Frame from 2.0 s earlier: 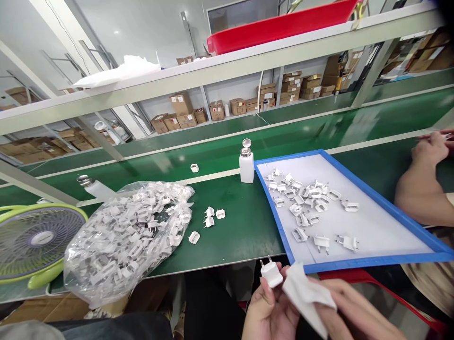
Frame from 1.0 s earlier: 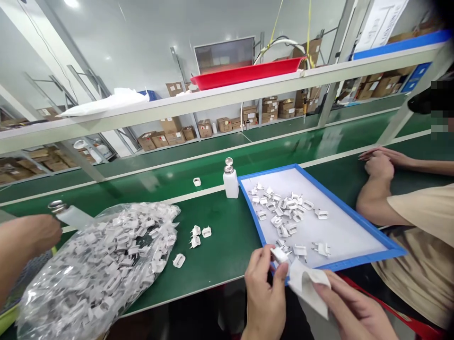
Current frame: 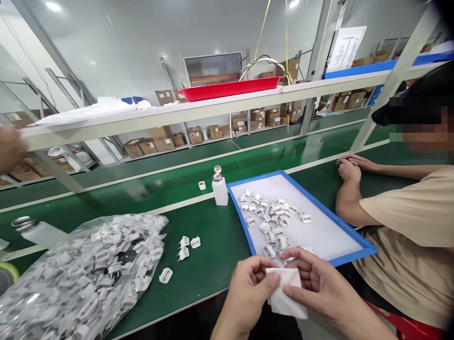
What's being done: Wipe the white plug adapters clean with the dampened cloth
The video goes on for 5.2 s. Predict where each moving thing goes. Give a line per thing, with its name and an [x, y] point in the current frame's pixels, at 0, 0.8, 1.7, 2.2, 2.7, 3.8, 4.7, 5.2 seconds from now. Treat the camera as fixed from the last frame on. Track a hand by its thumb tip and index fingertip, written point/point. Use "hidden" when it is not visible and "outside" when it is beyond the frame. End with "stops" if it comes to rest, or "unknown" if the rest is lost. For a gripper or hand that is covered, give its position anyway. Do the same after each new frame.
white cleaning cloth: [286, 291] [244, 272] [218, 178] [219, 179] [216, 180] [217, 180] [214, 259] [235, 236]
left hand: [283, 274]/[277, 268] [238, 270]/[243, 266] [217, 280]/[219, 276] [218, 283]/[220, 277] [217, 283]/[219, 277] [168, 289]/[168, 270] [182, 282]/[194, 274] [213, 204]/[217, 189]
right hand: [284, 286]/[279, 259] [252, 269]/[249, 265] [216, 185]/[218, 181] [219, 186]/[220, 181] [215, 186]/[215, 181] [211, 177]/[214, 174] [210, 255]/[216, 253] [230, 226]/[233, 228]

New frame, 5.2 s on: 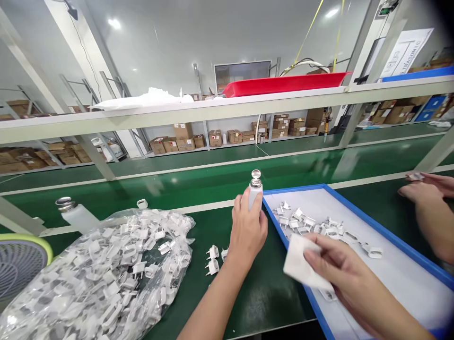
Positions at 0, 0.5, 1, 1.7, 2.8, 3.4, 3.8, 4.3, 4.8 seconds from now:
white cleaning cloth: [304, 263] [254, 176] [254, 178] [255, 177] [277, 235] [262, 288] [238, 315] [235, 306] [232, 293]
white plug adapter: [209, 286] [209, 286] [209, 286] [209, 286] [209, 286] [235, 295] [233, 299] [230, 299] [231, 294]
left hand: [257, 212]/[262, 194] [261, 202]/[263, 182] [259, 205]/[262, 181] [257, 204]/[261, 182] [177, 333]/[185, 322] [222, 310]/[230, 288] [218, 314]/[232, 292] [217, 311]/[232, 292] [216, 316]/[234, 298]
right hand: [301, 248]/[293, 248] [251, 179]/[251, 175] [252, 185]/[252, 180] [254, 183]/[253, 178] [276, 231]/[274, 233] [259, 288]/[255, 283] [248, 316]/[234, 321] [243, 308]/[235, 311] [234, 293]/[231, 298]

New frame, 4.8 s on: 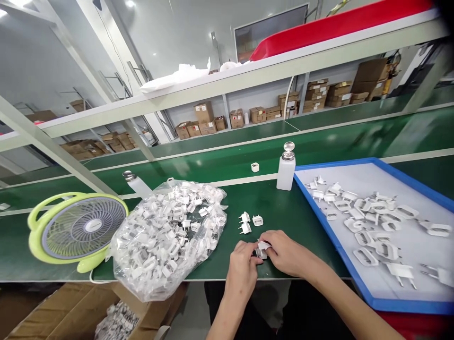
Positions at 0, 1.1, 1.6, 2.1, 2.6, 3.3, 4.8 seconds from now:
white cleaning cloth: [263, 246] [314, 290] [342, 334] [302, 273] [289, 246] [305, 226] [287, 220]
white plug adapter: [260, 251] [284, 292] [339, 330] [300, 268] [291, 238] [306, 209] hidden
left hand: [250, 260]/[266, 250] [284, 289]/[277, 262] [329, 317]/[306, 288] [296, 264]/[288, 253] [291, 245]/[287, 236] [302, 220]/[294, 209] [283, 223]/[288, 227]
right hand: [265, 247]/[263, 250] [314, 286]/[301, 278] [335, 326]/[313, 305] [298, 266]/[289, 265] [291, 239]/[280, 237] [307, 226]/[302, 219] [294, 228]/[284, 212]

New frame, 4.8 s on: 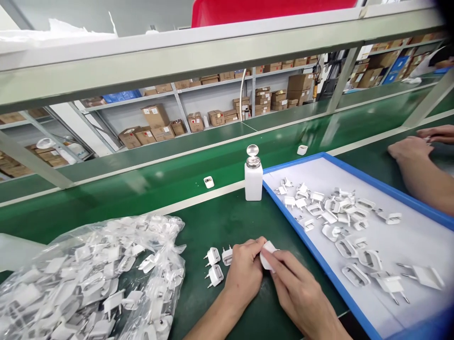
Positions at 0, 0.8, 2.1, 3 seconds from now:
white cleaning cloth: [268, 255] [270, 254] [273, 251] [275, 272]
white plug adapter: hidden [262, 242] [267, 245] [270, 248]
left hand: [262, 258]/[270, 264] [270, 245]/[270, 249] [272, 246]/[277, 259] [269, 243]/[269, 257]
right hand: [277, 264]/[263, 246] [275, 265]/[260, 247] [282, 267]/[263, 252] [278, 272]/[263, 267]

